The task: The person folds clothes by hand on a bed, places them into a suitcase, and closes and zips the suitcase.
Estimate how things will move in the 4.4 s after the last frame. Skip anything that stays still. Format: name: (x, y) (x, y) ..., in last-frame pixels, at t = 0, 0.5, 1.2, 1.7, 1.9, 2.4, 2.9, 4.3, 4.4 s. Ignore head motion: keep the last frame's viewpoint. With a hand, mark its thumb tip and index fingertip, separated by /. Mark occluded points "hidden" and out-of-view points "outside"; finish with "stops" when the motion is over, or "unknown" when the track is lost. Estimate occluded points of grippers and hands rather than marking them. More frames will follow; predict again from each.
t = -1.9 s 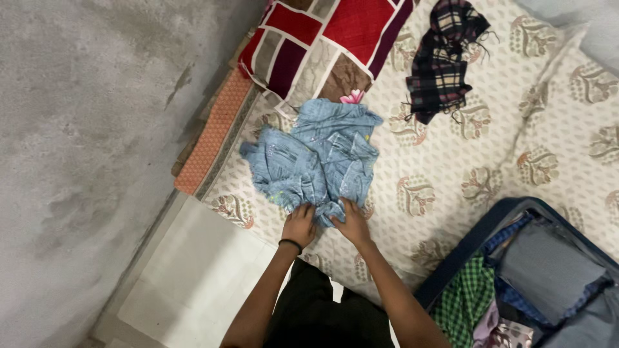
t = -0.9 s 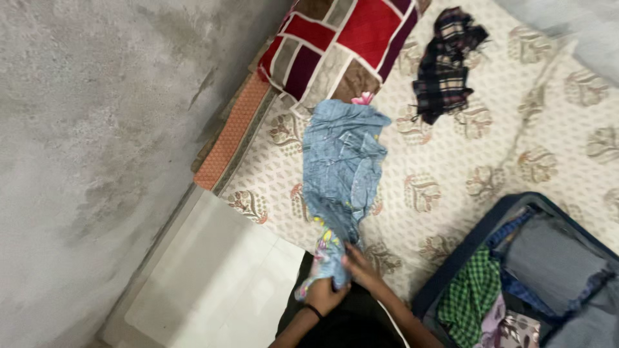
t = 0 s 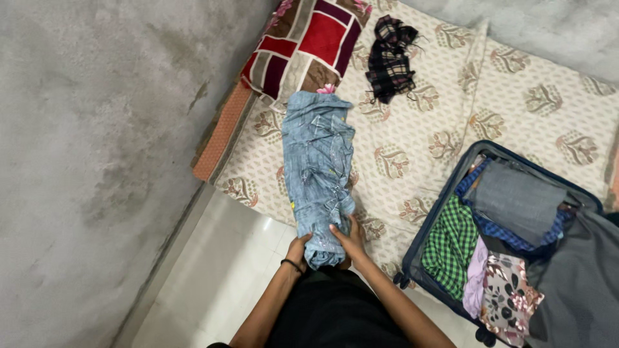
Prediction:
light blue denim garment with floral print: (318, 176) (326, 212) (328, 165) (333, 171) (329, 196) (327, 185) (329, 190) (457, 247) (459, 247)
left hand: (312, 233)/(317, 232) (316, 270)/(318, 267) (306, 175)/(292, 170) (317, 197)/(310, 195) (310, 215)/(304, 216) (294, 164)/(289, 169) (313, 180)/(298, 170) (476, 251)/(459, 222) (480, 256)/(472, 221)
right hand: (335, 225)/(350, 211) (339, 262)/(349, 249) (339, 165)/(347, 160) (339, 187)/(351, 185) (337, 212)/(340, 210) (350, 168)/(361, 170) (334, 180)/(353, 176) (503, 270)/(526, 264) (502, 267)/(534, 264)

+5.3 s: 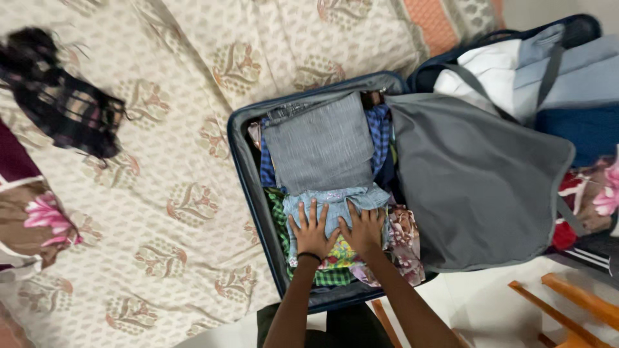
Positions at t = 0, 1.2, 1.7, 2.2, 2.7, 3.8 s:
dark plaid scarf: (60, 97) (33, 82) (68, 93) (84, 199) (52, 297) outside
left hand: (340, 229)/(326, 204) (140, 284)/(111, 278) (156, 255)/(115, 255) (165, 263)/(159, 246) outside/(116, 342) outside
right hand: (340, 220)/(349, 200) (126, 136)/(88, 111) (111, 121)/(113, 121) (155, 286)/(157, 259) (174, 321)/(166, 311) outside/(141, 345)

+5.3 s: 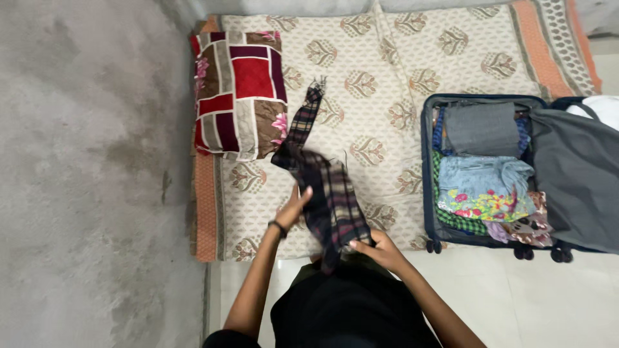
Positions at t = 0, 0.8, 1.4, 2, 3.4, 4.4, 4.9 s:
dark plaid scarf: (319, 184) (300, 197) (315, 210) (311, 140) (304, 144) (311, 176) (312, 173)
left hand: (309, 189)/(299, 176) (318, 254)/(336, 234) (336, 315)/(343, 305) (300, 123)/(286, 113) (300, 165)/(300, 164) (309, 205)/(312, 217) (317, 192)/(300, 189)
right hand: (353, 245)/(349, 244) (350, 247)/(343, 205) (358, 313)/(348, 315) (335, 131)/(337, 125) (333, 159)/(330, 160) (338, 201)/(337, 204) (321, 188)/(331, 181)

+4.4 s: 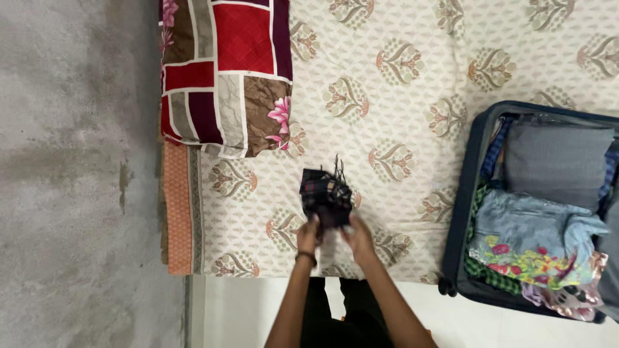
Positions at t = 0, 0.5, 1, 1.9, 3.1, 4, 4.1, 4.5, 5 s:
dark plaid scarf: (326, 197) (328, 193) (370, 296) outside outside outside outside hidden hidden
grey zippered suitcase divider flap: outside outside outside outside outside (571, 234) (558, 227) (538, 206) (522, 203)
left hand: (315, 215)/(317, 227) (326, 197)/(306, 186) (350, 266)/(347, 261) (505, 223)/(476, 199) (514, 258)/(498, 227) outside (586, 239)/(596, 210) (523, 162)/(515, 150) (512, 185)/(500, 178)
right hand: (352, 215)/(348, 216) (332, 196)/(345, 183) (370, 278)/(363, 267) (555, 230)/(596, 216) outside (536, 306)/(540, 307) (524, 299)/(525, 300) (559, 321)/(562, 324) (510, 302)/(502, 294)

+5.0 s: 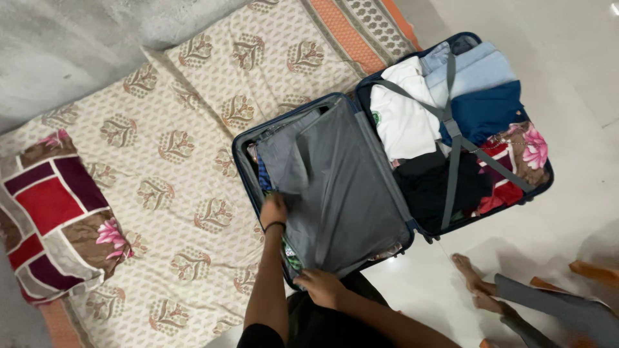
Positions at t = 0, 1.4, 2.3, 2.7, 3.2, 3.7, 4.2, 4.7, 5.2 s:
grey zippered suitcase divider flap: (334, 191) (332, 203) (333, 203) (340, 196) (347, 193) (342, 192) (342, 193) (344, 189) (328, 181)
left hand: (282, 195)/(277, 192) (255, 180)/(251, 177) (255, 180)/(253, 181) (254, 184)/(255, 185) (255, 182)/(256, 181) (267, 204)/(259, 189) (291, 252)/(283, 239) (307, 286)/(304, 274) (331, 287)/(330, 282)
right hand: (307, 289)/(298, 287) (346, 107)/(352, 107) (331, 105)/(334, 110) (264, 135)/(266, 141) (250, 156)/(250, 155) (279, 225)/(274, 220) (302, 280)/(299, 275) (314, 282)/(309, 275) (342, 287)/(334, 282)

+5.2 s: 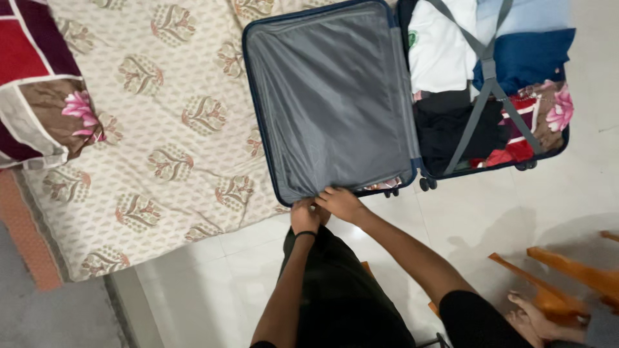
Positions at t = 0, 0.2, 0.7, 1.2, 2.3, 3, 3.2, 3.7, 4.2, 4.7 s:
left hand: (314, 205)/(315, 200) (346, 205)/(344, 202) (355, 197)/(362, 190) (352, 199)/(353, 193) (369, 200)/(378, 188) (374, 202)/(376, 191) (369, 201)/(374, 196) (369, 206)/(378, 193) (360, 214)/(369, 189) (287, 193)/(261, 189)
right hand: (326, 206)/(319, 201) (354, 205)/(348, 201) (367, 195)/(367, 191) (371, 204)/(373, 203) (385, 199)/(386, 197) (380, 204)/(384, 199) (380, 205)/(382, 202) (378, 206)/(379, 203) (406, 190)/(407, 189) (403, 198)/(409, 183)

